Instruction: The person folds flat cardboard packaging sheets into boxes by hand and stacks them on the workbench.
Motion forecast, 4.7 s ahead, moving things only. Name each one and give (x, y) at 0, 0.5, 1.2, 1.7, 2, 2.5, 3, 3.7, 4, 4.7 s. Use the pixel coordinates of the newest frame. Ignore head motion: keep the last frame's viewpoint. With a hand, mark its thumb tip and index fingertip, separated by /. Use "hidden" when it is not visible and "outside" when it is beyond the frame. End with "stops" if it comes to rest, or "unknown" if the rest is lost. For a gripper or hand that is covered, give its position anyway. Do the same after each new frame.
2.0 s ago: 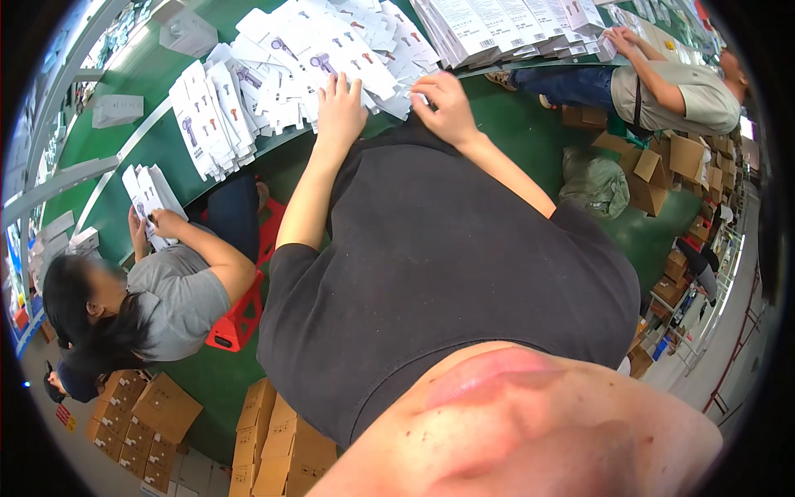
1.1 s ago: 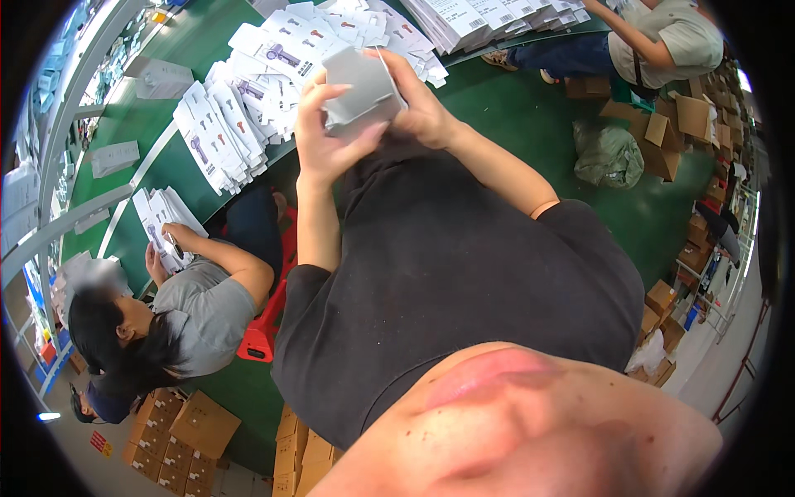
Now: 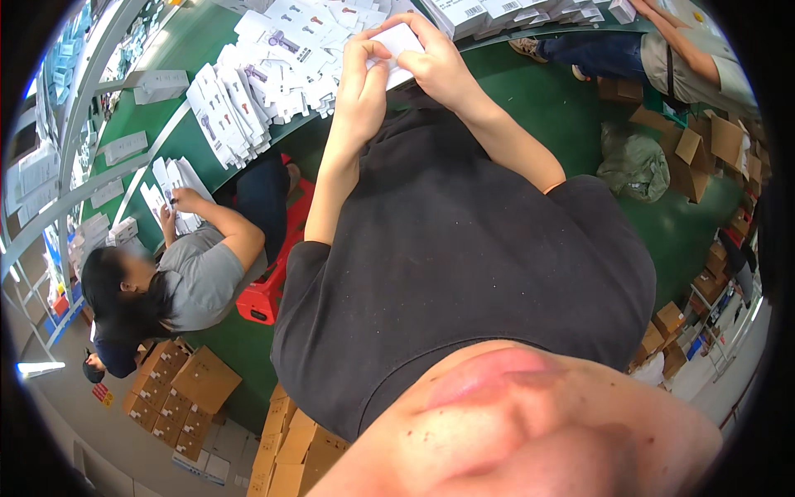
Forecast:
white printed carton 1: (393, 55) (405, 5) outside outside stops
white printed carton 2: hidden hidden (302, 47) (294, 44) (287, 42) (329, 51) (331, 60) (358, 25) (378, 23) (390, 30)
left hand: (390, 72)/(391, 41) (377, 66)/(349, 32) (332, 98)/(334, 67) (329, 93)/(332, 68) (307, 93)/(308, 67) (313, 81)/(301, 45) (317, 74)/(311, 43) (348, 31)/outside (362, 37)/(370, 12) (379, 74)/(360, 35)
right hand: (400, 59)/(385, 27) (425, 42)/outside outside (374, 79)/(366, 70) (390, 104)/(381, 91) (335, 91)/(317, 13) (346, 89)/(321, 32) (374, 21)/outside (388, 26)/(369, 2) (396, 64)/(389, 25)

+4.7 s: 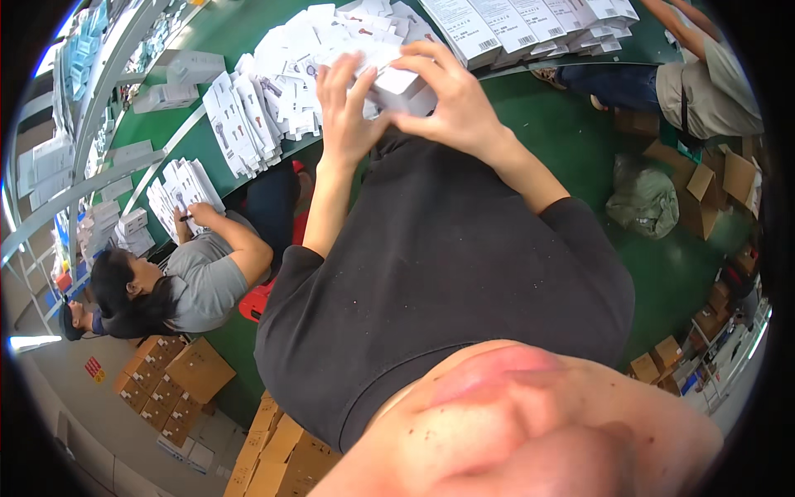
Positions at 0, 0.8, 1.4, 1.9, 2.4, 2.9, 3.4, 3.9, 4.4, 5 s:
white printed carton 2: (395, 77) outside outside outside outside hidden hidden hidden hidden hidden
white printed carton 3: hidden (332, 63) (319, 119) (338, 109) (366, 92) (387, 95) (542, 17) outside stops
white printed carton 4: hidden hidden hidden hidden hidden hidden (330, 55) (340, 71) (350, 101) (358, 70)
left hand: (393, 106)/(374, 65) (334, 118)/(335, 85) (327, 105)/(298, 72) (380, 96)/(358, 56) (381, 88)/(383, 75) (406, 103)/(366, 54) (379, 76)/(361, 50) (365, 113)/(369, 83) (338, 139)/(324, 91) (369, 84)/(352, 41)
right hand: (408, 100)/(404, 58) (423, 103)/(419, 94) (365, 137)/(347, 61) (390, 64)/(373, 38) (404, 78)/(386, 45) (400, 86)/(392, 45) (529, 31)/(537, 14) (412, 132)/(404, 117) (366, 137)/(334, 67) (370, 68)/(358, 27)

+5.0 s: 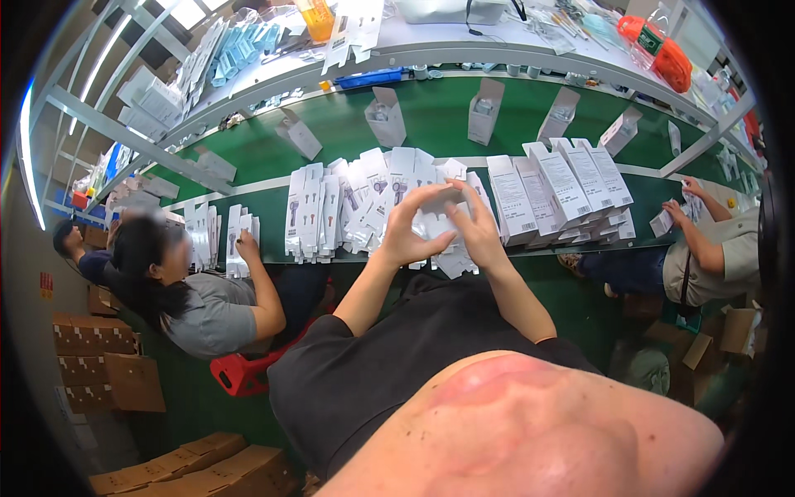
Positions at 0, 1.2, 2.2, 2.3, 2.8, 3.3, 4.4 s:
white printed carton 4: (437, 217) (481, 227) (491, 235) (491, 235) (503, 237) (505, 223) (526, 192)
left hand: (441, 231)/(442, 194) (455, 240)/(451, 207) (464, 240)/(479, 210) (463, 240)/(478, 211) (487, 269)/(484, 208) (473, 240)/(462, 208) (396, 252)/(401, 215)
right hand: (447, 219)/(449, 185) (473, 246)/(488, 209) (492, 247)/(490, 213) (491, 247)/(490, 213) (498, 252)/(497, 217) (475, 251)/(496, 212) (488, 203)/(505, 198)

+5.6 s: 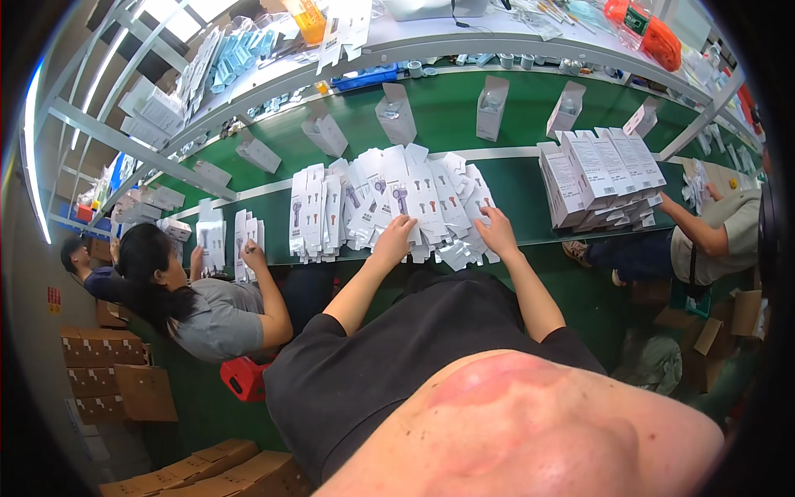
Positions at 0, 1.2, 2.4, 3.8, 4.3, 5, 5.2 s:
white printed carton 5: (410, 193) (439, 207) (469, 211) (540, 184) (544, 205) stops
white printed carton 6: hidden hidden hidden (440, 197) (482, 213) (483, 232) (488, 220)
left hand: (410, 240)/(416, 223) (416, 222)/(416, 178) (458, 223)/(467, 196) (450, 247)/(470, 230) (455, 236)/(458, 203) (472, 232)/(467, 177) (481, 238)/(480, 189)
right hand: (478, 223)/(481, 213) (442, 243)/(450, 180) (472, 210)/(465, 188) (531, 206)/(539, 189) (471, 245)/(494, 191) (481, 248)/(500, 194) (493, 225)/(497, 189)

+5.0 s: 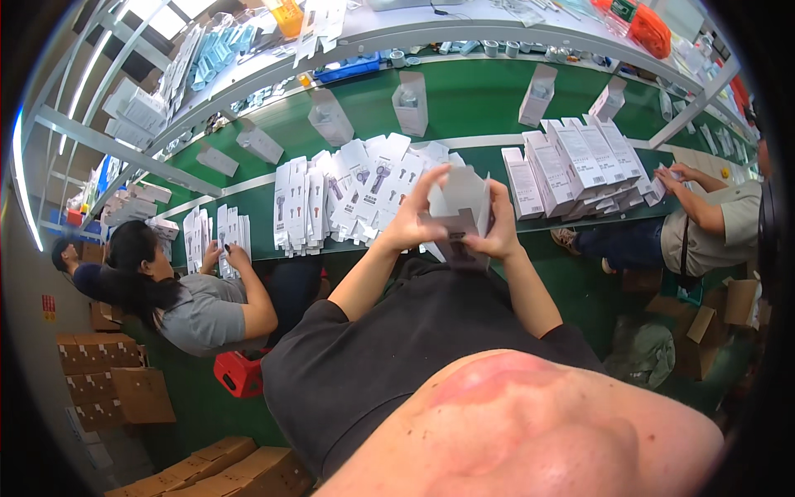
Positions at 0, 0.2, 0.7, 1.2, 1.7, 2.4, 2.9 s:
white printed carton 6: (461, 214) (465, 201) (460, 195) (459, 196) (460, 198) (470, 211) (505, 187)
left hand: (448, 213)/(442, 159) (458, 219)/(455, 170) (456, 193)/(456, 159) (452, 211)/(455, 172) (455, 196)/(461, 168) (451, 230)/(459, 194) (378, 237)/(384, 206)
right hand: (459, 230)/(477, 176) (470, 205)/(473, 171) (476, 195)/(470, 170) (470, 201)/(468, 175) (467, 197)/(463, 176) (471, 213)/(475, 187) (496, 208)/(505, 197)

